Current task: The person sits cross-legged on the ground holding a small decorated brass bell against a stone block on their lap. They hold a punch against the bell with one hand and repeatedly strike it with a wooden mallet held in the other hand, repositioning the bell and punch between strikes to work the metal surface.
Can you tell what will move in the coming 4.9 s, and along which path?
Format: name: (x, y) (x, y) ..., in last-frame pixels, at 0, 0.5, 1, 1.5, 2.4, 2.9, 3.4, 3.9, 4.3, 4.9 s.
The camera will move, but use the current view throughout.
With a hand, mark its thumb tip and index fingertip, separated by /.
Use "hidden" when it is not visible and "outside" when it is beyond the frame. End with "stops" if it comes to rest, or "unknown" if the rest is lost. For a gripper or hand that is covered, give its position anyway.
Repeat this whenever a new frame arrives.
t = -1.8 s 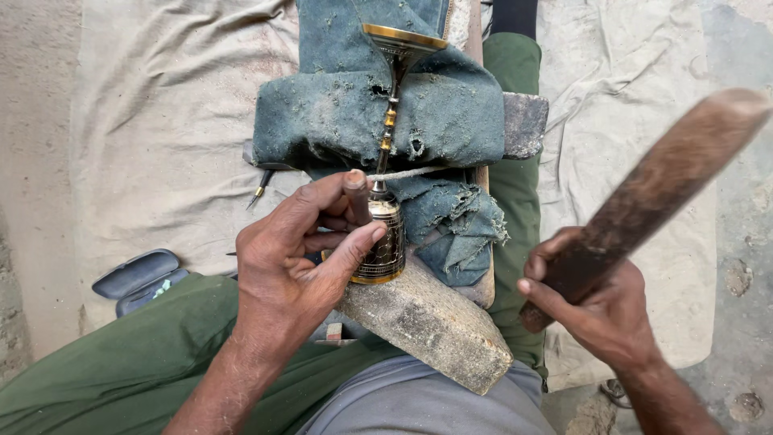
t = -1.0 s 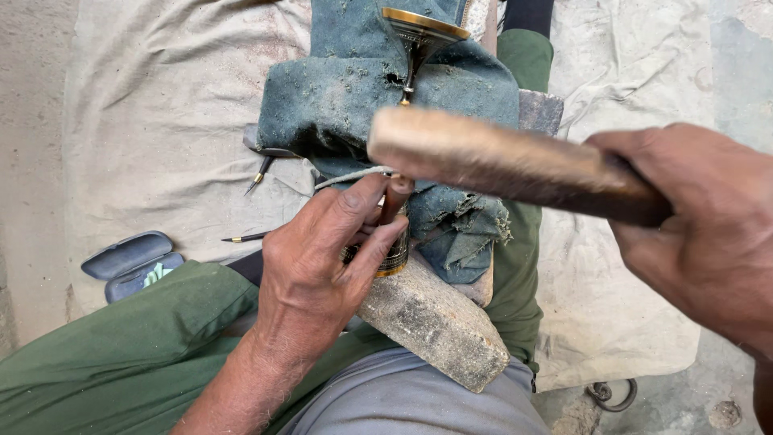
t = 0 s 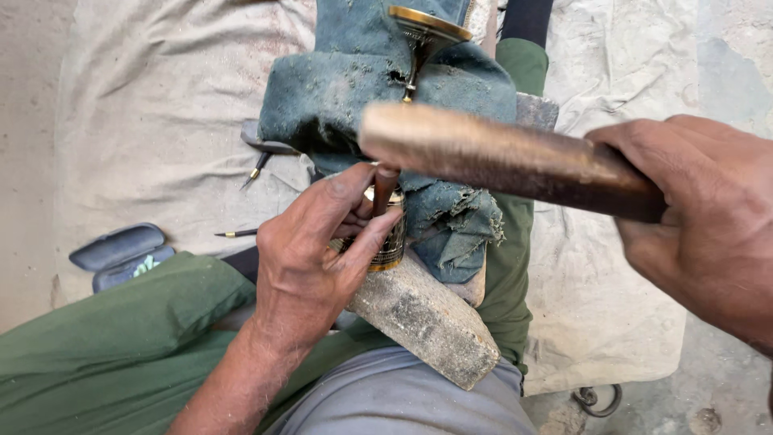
wooden mallet stick: (513, 161) (523, 103) (495, 157) (486, 157) (490, 144) (575, 99) (603, 249) (596, 193) (550, 246) (628, 194)
punch with brown wooden handle: (383, 193) (376, 189) (371, 198) (365, 198) (369, 197) (375, 201) (360, 237) (415, 257) (417, 263) (412, 270)
left hand: (395, 215)/(374, 162) (394, 222)/(372, 167) (388, 222)/(363, 173) (381, 219)/(358, 169) (382, 224)/(364, 173) (388, 226)/(371, 175) (374, 271)/(361, 212) (399, 291)/(421, 242) (402, 293)/(425, 246) (400, 302)/(414, 253)
right hand: (602, 198)/(591, 148) (611, 186)/(614, 120) (620, 188)/(595, 131) (607, 186)/(591, 117) (601, 194)/(587, 139) (620, 192)/(616, 136) (454, 274)/(479, 250) (547, 320)/(571, 284) (567, 319)/(592, 292) (581, 311)/(617, 278)

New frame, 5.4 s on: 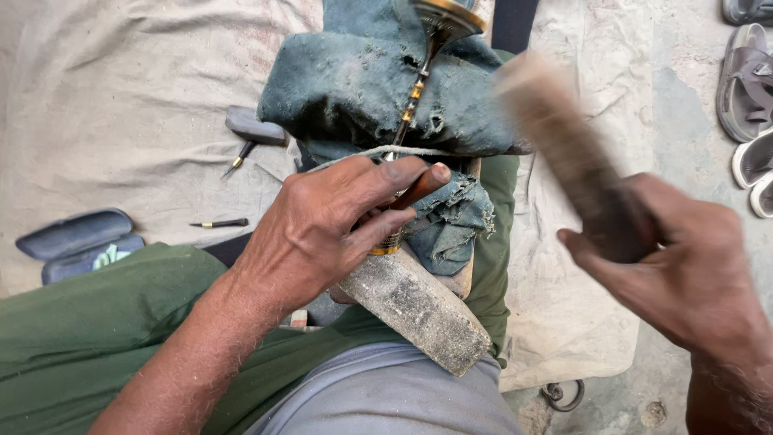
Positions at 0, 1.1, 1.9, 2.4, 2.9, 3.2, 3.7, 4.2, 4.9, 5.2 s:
wooden mallet stick: (574, 163) (541, 183) (533, 196) (604, 204) (588, 208) (525, 231) (574, 202) (533, 218) (551, 201) (524, 198)
punch with brown wooden handle: (422, 186) (409, 183) (402, 189) (388, 190) (342, 193) (331, 192) (322, 166) (336, 184) (327, 177) (328, 179)
left hand: (408, 220)/(426, 164) (392, 212)/(409, 162) (386, 213)/(402, 166) (375, 215)/(393, 162) (329, 233)/(345, 169) (315, 224)/(338, 167) (315, 207)/(333, 140) (320, 223)/(338, 160) (314, 217)/(328, 152) (314, 214)/(331, 153)
right hand: (569, 249)/(603, 226) (557, 248)/(583, 230) (548, 249)/(574, 234) (531, 263)/(547, 248) (490, 249)/(516, 217) (515, 282)/(544, 260) (483, 258)/(510, 245) (537, 274)/(569, 260) (516, 278)/(551, 264) (504, 270)/(530, 256)

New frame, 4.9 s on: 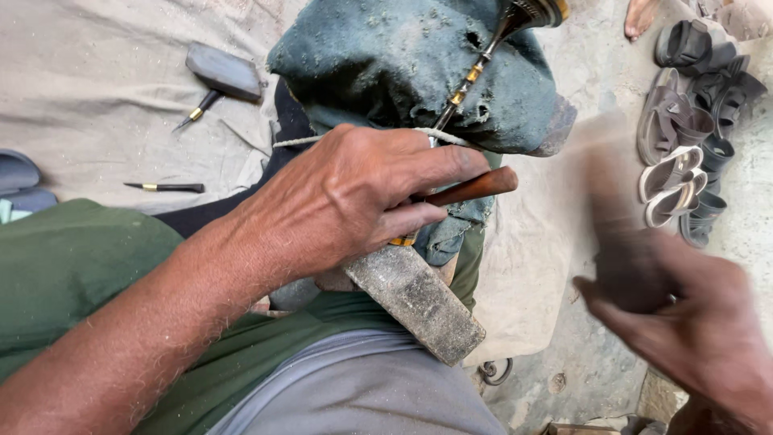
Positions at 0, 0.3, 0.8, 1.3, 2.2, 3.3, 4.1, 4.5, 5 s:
wooden mallet stick: (618, 224) (594, 218) (689, 220) (642, 219) (644, 307) (599, 112) (683, 120) (748, 100) (758, 143)
punch with brown wooden handle: (471, 188) (466, 190) (461, 185) (459, 182) (455, 150) (504, 158) (469, 145) (474, 150) (513, 179)
left hand: (440, 228)/(482, 163) (436, 223)/(483, 164) (431, 212)/(483, 162) (426, 201)/(469, 153) (441, 187)/(470, 122) (504, 191)/(510, 136) (486, 184)/(478, 125) (485, 183)/(477, 135) (509, 212)/(527, 150)
right hand: (577, 291)/(610, 280) (569, 283)/(595, 272) (581, 281)/(605, 265) (563, 279)/(590, 265) (544, 280)/(588, 265) (663, 168)/(672, 138) (654, 181)/(686, 160) (674, 132)/(682, 104) (674, 170)/(696, 146)

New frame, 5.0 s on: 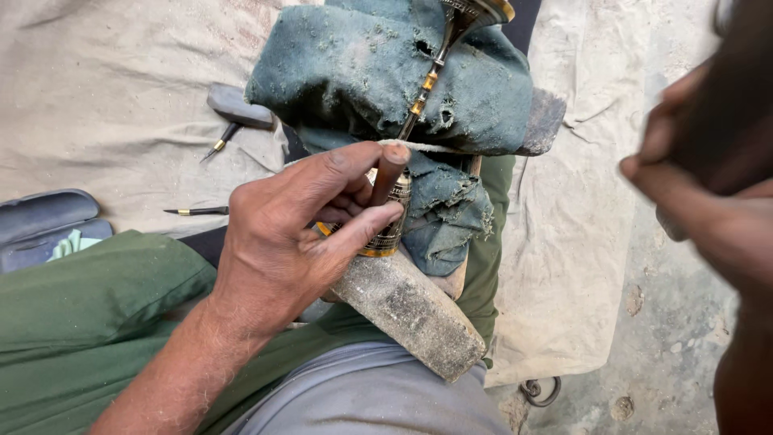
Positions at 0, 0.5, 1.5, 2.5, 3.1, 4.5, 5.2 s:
wooden mallet stick: (731, 109) (666, 136) (700, 104) (593, 104) (623, 119) (558, 47) (526, 109)
punch with brown wooden handle: (386, 176) (409, 189) (389, 133) (401, 130) (409, 135) (383, 130) (391, 137)
left hand: (396, 214)/(389, 144) (398, 226)/(415, 163) (390, 184)/(395, 108) (391, 183)/(408, 97) (397, 184)/(418, 108) (404, 171)/(386, 102) (406, 167)/(396, 95)
right hand: (633, 153)/(655, 121) (587, 223)/(607, 200) (582, 215)/(605, 180) (633, 197)/(648, 164) (622, 204)/(621, 158) (645, 112)/(659, 58) (640, 144)/(631, 91)

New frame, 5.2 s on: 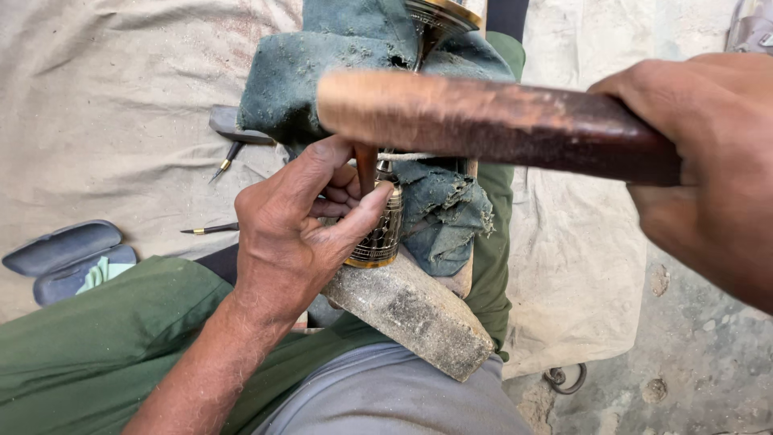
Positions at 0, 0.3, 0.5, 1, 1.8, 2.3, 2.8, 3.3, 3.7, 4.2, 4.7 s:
wooden mallet stick: (498, 123) (512, 66) (508, 67) (610, 79) (640, 108) (578, 257) (555, 261) (548, 242) (554, 214) (586, 160) (646, 170)
punch with brown wooden handle: (366, 167) (367, 158) (369, 160) (364, 161) (318, 161) (334, 228) (290, 196) (298, 252) (370, 224) (423, 219) (424, 221)
left hand: (384, 192)/(365, 129) (385, 195)/(367, 136) (385, 194)/(369, 138) (387, 193)/(367, 142) (370, 201)/(344, 152) (393, 262)/(329, 189) (310, 225)/(300, 192) (317, 267)/(308, 231) (378, 258)/(372, 202) (407, 250)/(423, 198) (402, 253)/(425, 203)
right hand: (612, 150)/(596, 100) (606, 143)/(603, 95) (610, 141)/(607, 95) (607, 145)/(604, 80) (585, 208)/(601, 177) (476, 254)/(512, 246) (471, 257)/(502, 247) (464, 250)/(488, 239) (455, 246)/(469, 236) (547, 265)/(576, 246) (571, 273)/(597, 259)

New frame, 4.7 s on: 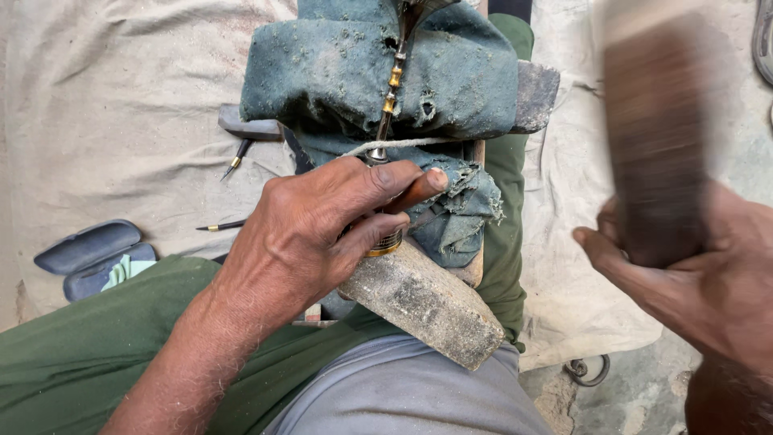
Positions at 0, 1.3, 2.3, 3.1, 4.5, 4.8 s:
wooden mallet stick: (658, 133) (565, 264) (621, 251) (573, 260) (491, 121) (406, 91)
punch with brown wooden handle: (417, 192) (436, 248) (432, 238) (427, 248) (289, 208) (303, 199)
left hand: (397, 227)/(417, 173) (406, 265)/(446, 242) (398, 269)/(458, 228) (398, 277)/(456, 242) (336, 222)/(281, 186) (346, 221)/(291, 177)
right hand: (581, 248)/(608, 231) (513, 306)/(530, 295) (540, 303)/(563, 290) (539, 303)/(565, 292) (600, 192)/(593, 135) (586, 129)/(534, 53)

